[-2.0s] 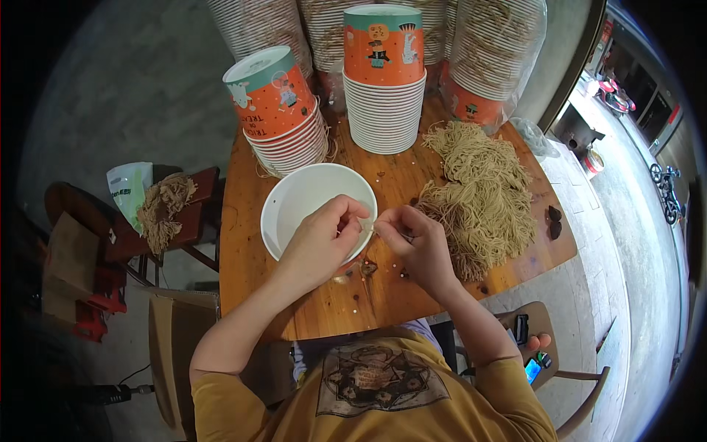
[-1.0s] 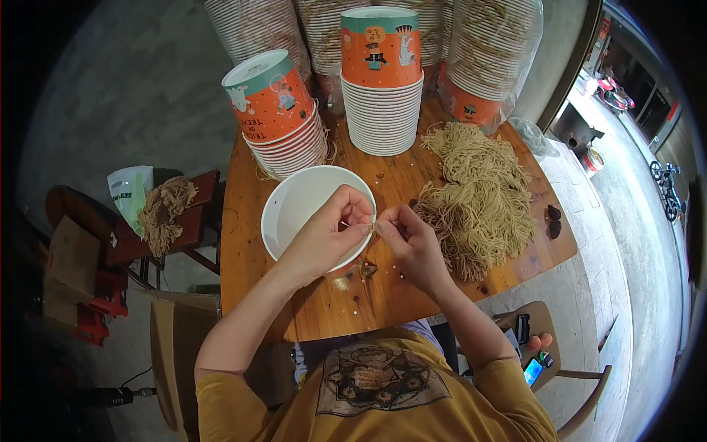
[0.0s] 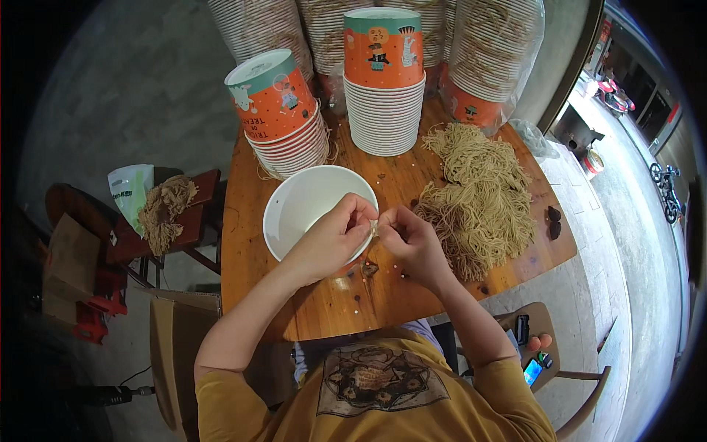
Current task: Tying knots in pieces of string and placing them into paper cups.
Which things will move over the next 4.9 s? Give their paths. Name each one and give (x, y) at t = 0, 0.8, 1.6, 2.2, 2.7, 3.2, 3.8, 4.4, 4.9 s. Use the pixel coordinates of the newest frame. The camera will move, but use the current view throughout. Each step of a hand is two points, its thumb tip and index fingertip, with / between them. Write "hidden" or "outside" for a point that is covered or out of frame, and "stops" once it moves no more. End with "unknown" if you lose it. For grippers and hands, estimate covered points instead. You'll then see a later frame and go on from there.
orange and teal Halloween paper cup: (319, 214) (318, 215) (318, 216) (320, 216) (320, 216) (322, 215) (322, 214) (320, 216) (302, 220)
piece of tan string: (374, 227) (373, 230) (375, 233) (375, 233) (376, 233) (381, 240) (371, 249) (356, 271) (330, 215)
left hand: (368, 225)/(368, 221) (362, 228)/(360, 228) (367, 230)/(360, 228) (367, 233)/(362, 229) (367, 232)/(361, 230) (363, 230)/(358, 228) (337, 271)/(323, 260) (346, 271)/(351, 249) (247, 226)/(253, 230)
right hand: (379, 232)/(383, 230) (385, 225)/(379, 231) (382, 231)/(382, 233) (385, 233)/(382, 235) (388, 226)/(387, 232) (385, 249)/(394, 238) (390, 250)/(388, 237) (371, 264)/(368, 256) (441, 213)/(433, 209)

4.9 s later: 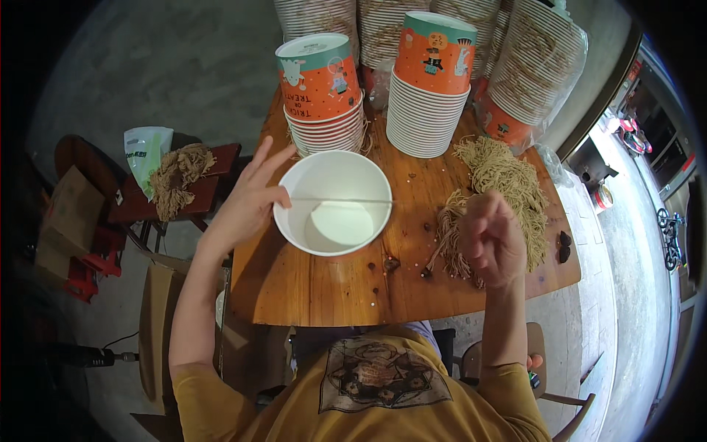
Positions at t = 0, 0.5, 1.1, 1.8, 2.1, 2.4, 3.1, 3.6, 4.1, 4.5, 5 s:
piece of tan string: (373, 202) (397, 191) (362, 204) (358, 203) (357, 203) (357, 201) (374, 198) (369, 194) (377, 194) (378, 182) (380, 185)
left hand: (274, 203)/(281, 207) (279, 185)/(290, 183) (352, 231)/(354, 210) (347, 235)/(356, 207) (347, 235)/(356, 208) (349, 221)/(357, 210) (351, 187)/(351, 194) (378, 197)/(380, 196) (383, 203)/(387, 207) stops
right hand: (478, 217)/(474, 212) (529, 186)/(511, 184) (389, 239)/(384, 236) (373, 231)/(377, 230) (368, 230)/(374, 228) (366, 228)/(372, 227) (389, 235)/(394, 232) (377, 201)/(380, 196) (386, 185)/(386, 179) (391, 214)/(402, 208) (393, 210)/(393, 215)

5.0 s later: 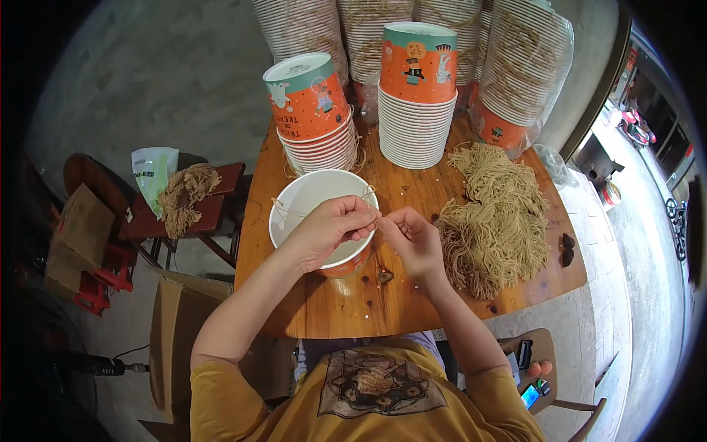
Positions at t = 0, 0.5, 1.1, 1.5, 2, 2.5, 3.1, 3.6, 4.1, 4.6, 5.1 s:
piece of tan string: (368, 200) (358, 234) (367, 216) (363, 225) (353, 239) (351, 242) (359, 239) (356, 236) (349, 231) (342, 229) (343, 228)
left hand: (372, 212)/(375, 216) (372, 220)/(378, 217) (371, 233)/(367, 209) (363, 240)/(362, 214) (356, 263)/(356, 236) (356, 268)/(355, 245) (353, 264)/(351, 239) (347, 264)/(350, 233) (347, 265)/(342, 246) (349, 265)/(345, 259) (349, 260)/(345, 255)
right hand: (382, 224)/(383, 228) (368, 239)/(377, 238) (387, 219)/(381, 213) (381, 234)/(379, 225) (372, 257)/(377, 250) (370, 264)/(373, 256) (369, 266)/(372, 254) (360, 269)/(366, 262) (363, 265)/(370, 262) stops

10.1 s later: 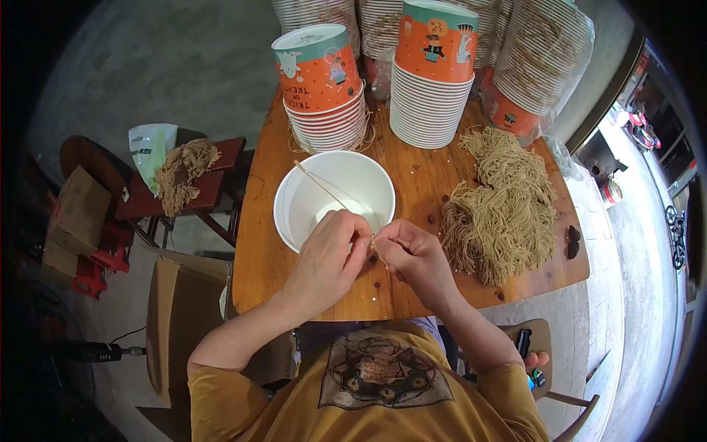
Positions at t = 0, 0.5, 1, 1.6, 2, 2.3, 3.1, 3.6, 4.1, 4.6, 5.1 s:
piece of tan string: (346, 207) (345, 212) (345, 210) (333, 204) (335, 204) (337, 204) (337, 206) (339, 201) (336, 197) (352, 211) (360, 205)
left hand: (364, 242)/(361, 234) (361, 249)/(362, 238) (361, 257)/(360, 246) (356, 240)/(348, 236) (354, 240)/(353, 241) (354, 243)/(352, 241) (353, 240)/(347, 238) (346, 228)/(344, 228) (349, 229)/(348, 229) (367, 260)/(359, 248) (369, 258)/(366, 244)
right hand: (379, 243)/(378, 247) (380, 241)/(377, 249) (380, 249)/(374, 250) (377, 247)/(367, 246) (371, 247)/(370, 249) (375, 244)/(371, 248) (370, 245)/(368, 249) (365, 255)/(371, 250) (367, 257)/(369, 254) (384, 254)/(385, 247) (389, 245)/(389, 237)

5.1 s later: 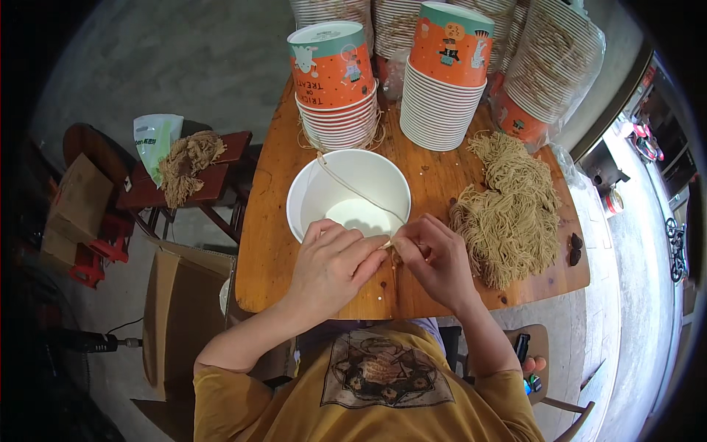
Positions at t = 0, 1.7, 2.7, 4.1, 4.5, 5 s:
orange and teal Halloween paper cup: (349, 203) (346, 203) (313, 3) (330, 45) stops
orange and teal Halloween paper cup: (452, 45) (452, 45) (452, 45) (450, 42) (460, 14) (388, 100)
left hand: (379, 257)/(376, 242) (369, 260)/(365, 252) (221, 117)/(230, 98) (332, 176)/(337, 163) (347, 176)/(354, 162) (335, 146)/(318, 104)
right hand: (400, 244)/(400, 237) (400, 266)/(387, 244) (365, 45)/(361, 54) (448, 18)/(466, 22) outside (460, 138)/(471, 118)

